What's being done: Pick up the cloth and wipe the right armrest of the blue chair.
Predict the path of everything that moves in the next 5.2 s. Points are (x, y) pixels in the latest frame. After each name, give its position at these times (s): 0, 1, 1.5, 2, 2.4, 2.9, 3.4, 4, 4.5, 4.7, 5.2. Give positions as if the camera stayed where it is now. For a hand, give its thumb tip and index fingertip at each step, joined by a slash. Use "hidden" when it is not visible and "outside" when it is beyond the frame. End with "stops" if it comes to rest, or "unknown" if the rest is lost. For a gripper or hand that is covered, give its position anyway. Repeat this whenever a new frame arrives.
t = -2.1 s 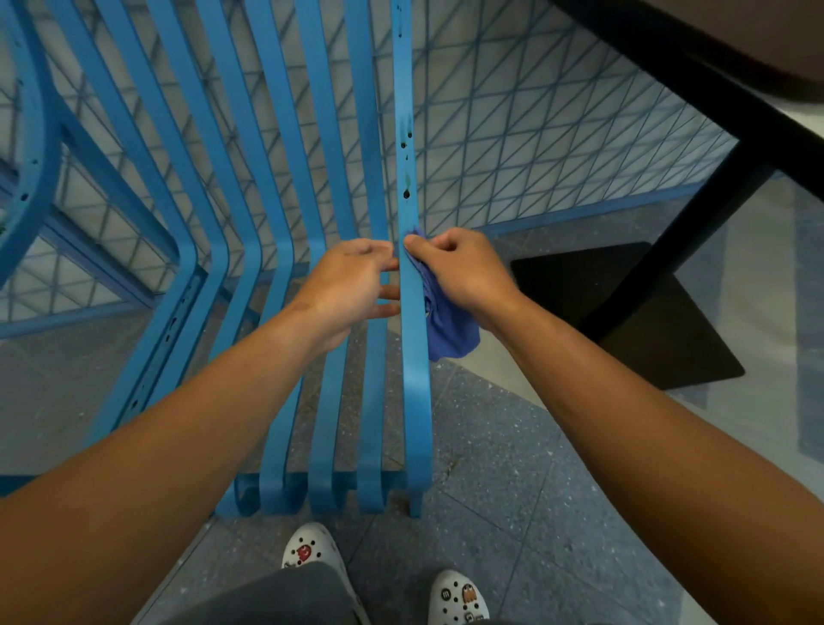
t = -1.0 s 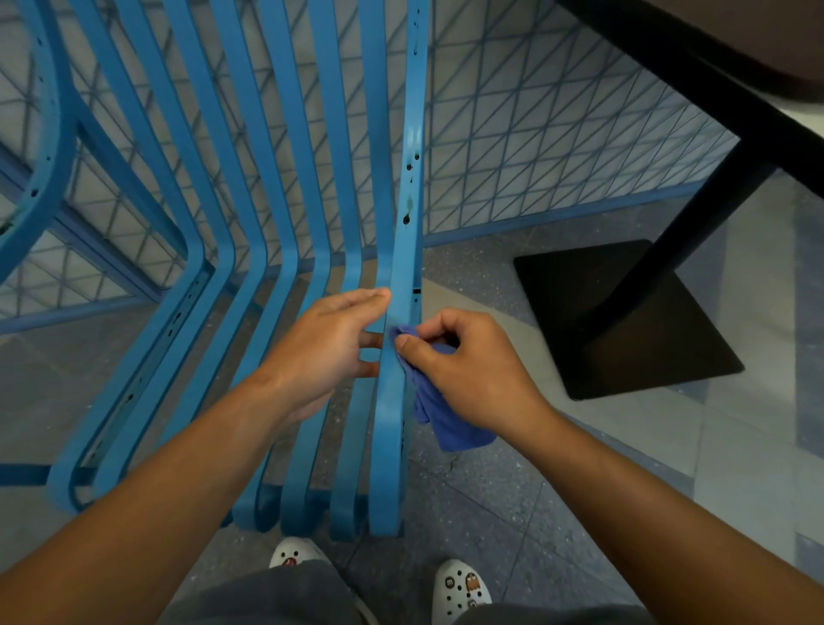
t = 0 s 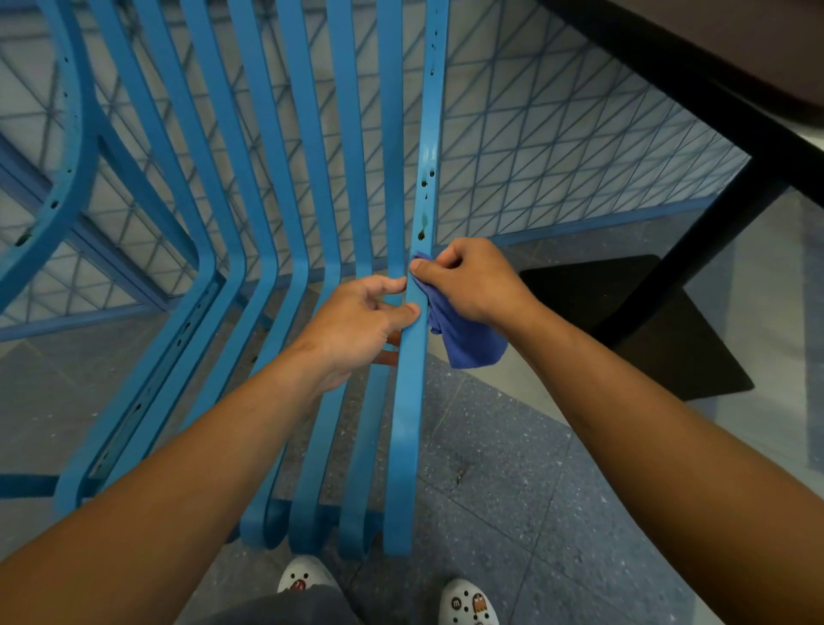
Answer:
purple-blue cloth: (463, 330) (462, 278) (458, 333) (458, 257) (463, 292) (458, 250) (458, 286) (475, 326) (467, 260) (468, 285) (472, 216)
left hand: (418, 306)/(407, 280) (419, 304)/(413, 283) (419, 302)/(411, 285) (422, 298)/(413, 278) (423, 269)/(417, 249) (420, 268)/(418, 251) (421, 271)/(419, 252) (424, 302)/(420, 279) (424, 302)/(423, 282) (423, 287)/(423, 270) (434, 257)/(426, 240)
right hand: (414, 260)/(438, 286) (415, 210)/(438, 239) (423, 255)/(445, 287) (421, 183)/(443, 209) (426, 217)/(448, 248) (422, 175)/(444, 190) (426, 205)/(446, 224) (426, 252)/(452, 271) (434, 179)/(456, 198) (433, 208)/(453, 224) (430, 140)/(455, 167)

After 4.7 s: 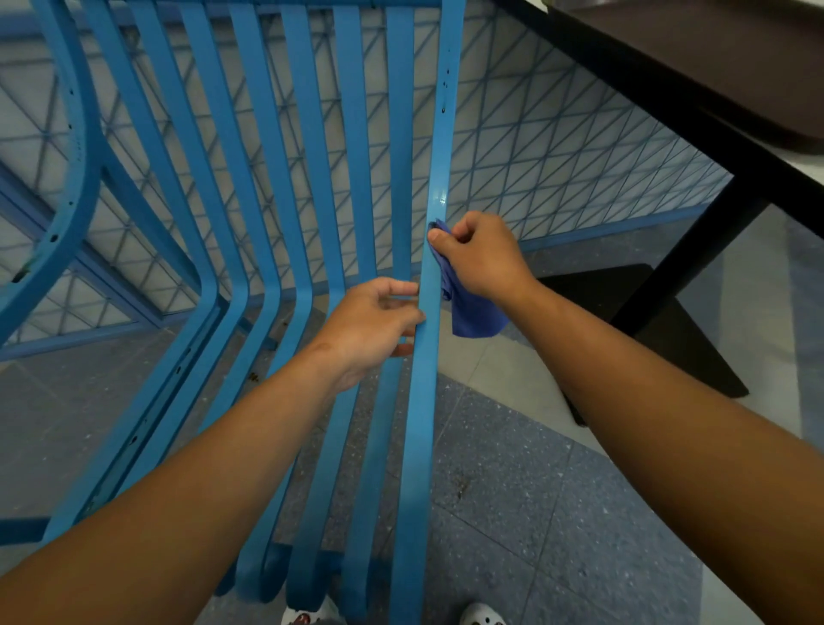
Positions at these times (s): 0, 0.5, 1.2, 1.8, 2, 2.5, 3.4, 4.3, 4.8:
purple-blue cloth: (469, 304) (471, 236) (458, 218) (466, 240) (460, 211) (455, 202) (465, 136) (462, 354) (464, 381)
left hand: (425, 308)/(425, 290) (435, 278)/(426, 260) (435, 279)/(428, 261) (437, 278)/(429, 259) (438, 257)/(426, 218) (435, 259)/(424, 223) (435, 260)/(426, 228) (439, 384)/(413, 346) (446, 411)/(418, 349)
right hand: (433, 229)/(453, 245) (428, 163)/(453, 189) (428, 143)/(466, 153) (450, 205)/(448, 172) (442, 163)/(439, 151) (438, 149)/(439, 141) (444, 72)/(456, 74) (431, 298)/(435, 301) (437, 332)/(434, 329)

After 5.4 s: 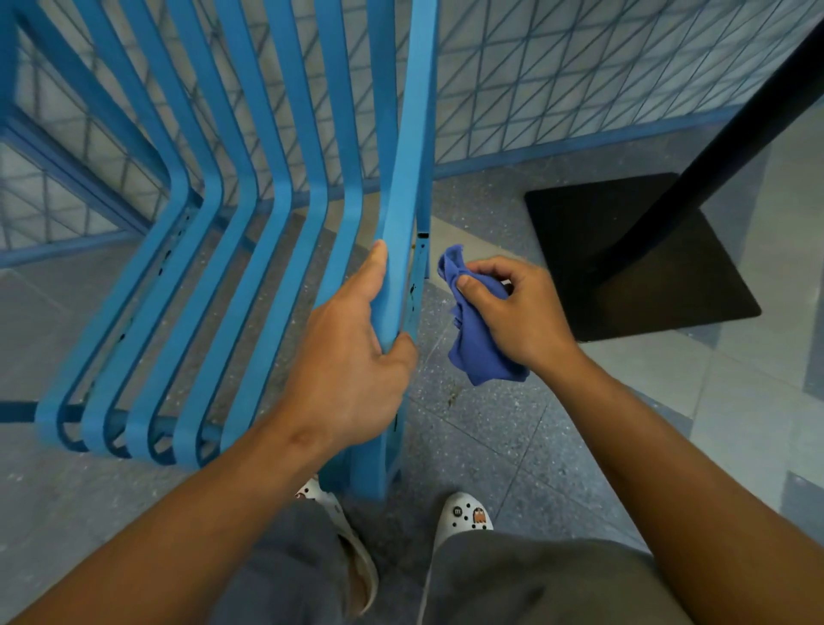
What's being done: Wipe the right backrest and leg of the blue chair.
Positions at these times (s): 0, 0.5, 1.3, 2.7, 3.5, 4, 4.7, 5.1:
purple-blue cloth: (475, 330) (469, 320) (450, 326) (399, 398) (376, 396) (374, 399) (376, 390) (369, 406)
left hand: (407, 330)/(376, 235) (370, 303)/(353, 209) (334, 287)/(332, 192) (279, 305)/(294, 258) (310, 323)/(319, 245) (310, 324)/(321, 243) (330, 270)/(354, 185) (332, 271)/(354, 185)
right hand: (460, 277)/(457, 274) (457, 268)/(453, 268) (438, 277)/(433, 277) (375, 366)/(378, 369) (351, 370)/(352, 365) (350, 378)/(351, 374) (352, 370)/(355, 366) (341, 386)/(343, 382)

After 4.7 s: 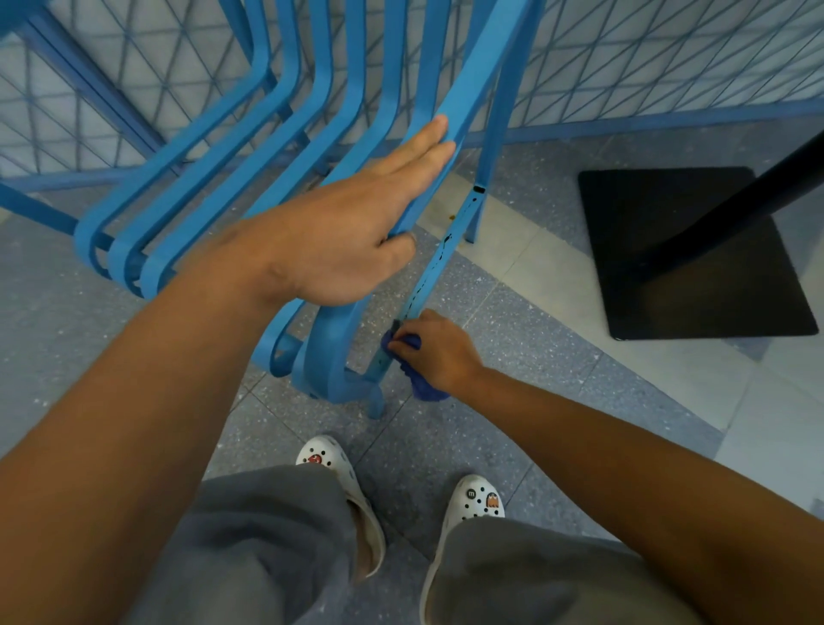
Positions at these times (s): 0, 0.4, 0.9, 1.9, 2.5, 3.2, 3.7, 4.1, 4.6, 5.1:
purple-blue cloth: (412, 367) (404, 383) (408, 386) (424, 337) (435, 318) (436, 312) (443, 302) (444, 313) (438, 305) (456, 263)
left hand: (401, 236)/(443, 139) (404, 237)/(444, 138) (403, 238)/(445, 139) (437, 197)/(424, 97) (439, 197)/(439, 114) (438, 195)/(444, 115) (440, 196)/(442, 113) (441, 198)/(435, 174) (476, 132)/(466, 141) (471, 135)/(451, 144)
right hand: (390, 343)/(393, 339) (378, 358)/(379, 355) (374, 355)/(387, 358) (415, 283)/(427, 311) (426, 263)/(434, 286) (427, 257)/(434, 277) (434, 247)/(440, 265) (434, 260)/(449, 280) (430, 271)/(446, 283) (459, 220)/(461, 238)

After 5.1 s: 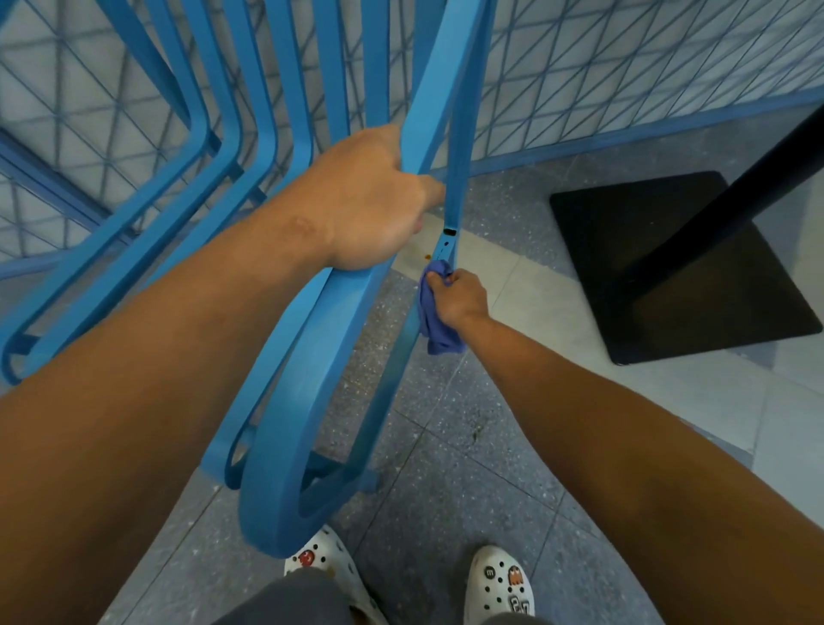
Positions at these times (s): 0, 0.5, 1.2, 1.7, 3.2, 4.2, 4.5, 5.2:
purple-blue cloth: (436, 316) (434, 315) (435, 316) (501, 190) (498, 94) (493, 191) (480, 147) (476, 163)
left hand: (427, 194)/(405, 206) (426, 199)/(405, 202) (469, 90)/(426, 141) (457, 45)/(420, 114) (469, 55)/(405, 126) (466, 57)/(414, 115) (466, 57)/(412, 112) (467, 57)/(409, 128)
right hand: (433, 269)/(438, 287) (427, 269)/(433, 287) (429, 277)/(435, 293) (495, 127)/(488, 144) (473, 28)/(502, 27) (475, 155)/(488, 150) (461, 101)/(491, 90) (454, 130)/(486, 120)

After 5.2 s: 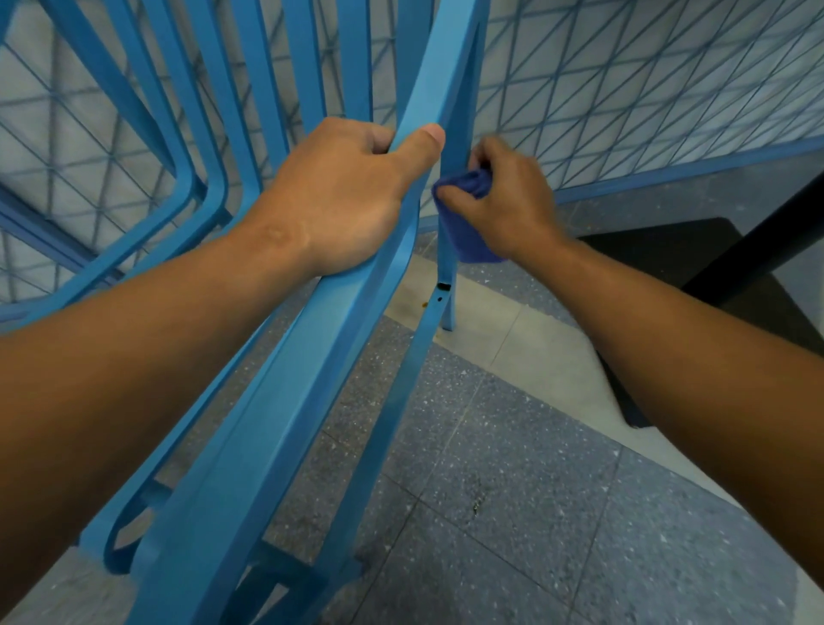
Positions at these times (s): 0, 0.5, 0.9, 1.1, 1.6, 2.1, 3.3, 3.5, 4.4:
purple-blue cloth: (466, 222) (468, 286) (484, 295) (478, 324) (442, 339) (438, 339) (440, 334) (442, 321) (416, 398)
left hand: (442, 119)/(382, 193) (446, 124)/(385, 199) (406, 235)/(394, 217) (399, 269)/(387, 182) (399, 274)/(375, 157) (387, 271)/(375, 161) (390, 262)/(371, 150) stops
right hand: (441, 187)/(476, 178) (443, 258)/(467, 253) (464, 264)/(487, 260) (457, 281)/(491, 281) (434, 293)/(446, 306) (430, 293)/(442, 304) (449, 286)/(450, 295) (447, 269)/(451, 282) (414, 353)/(420, 365)

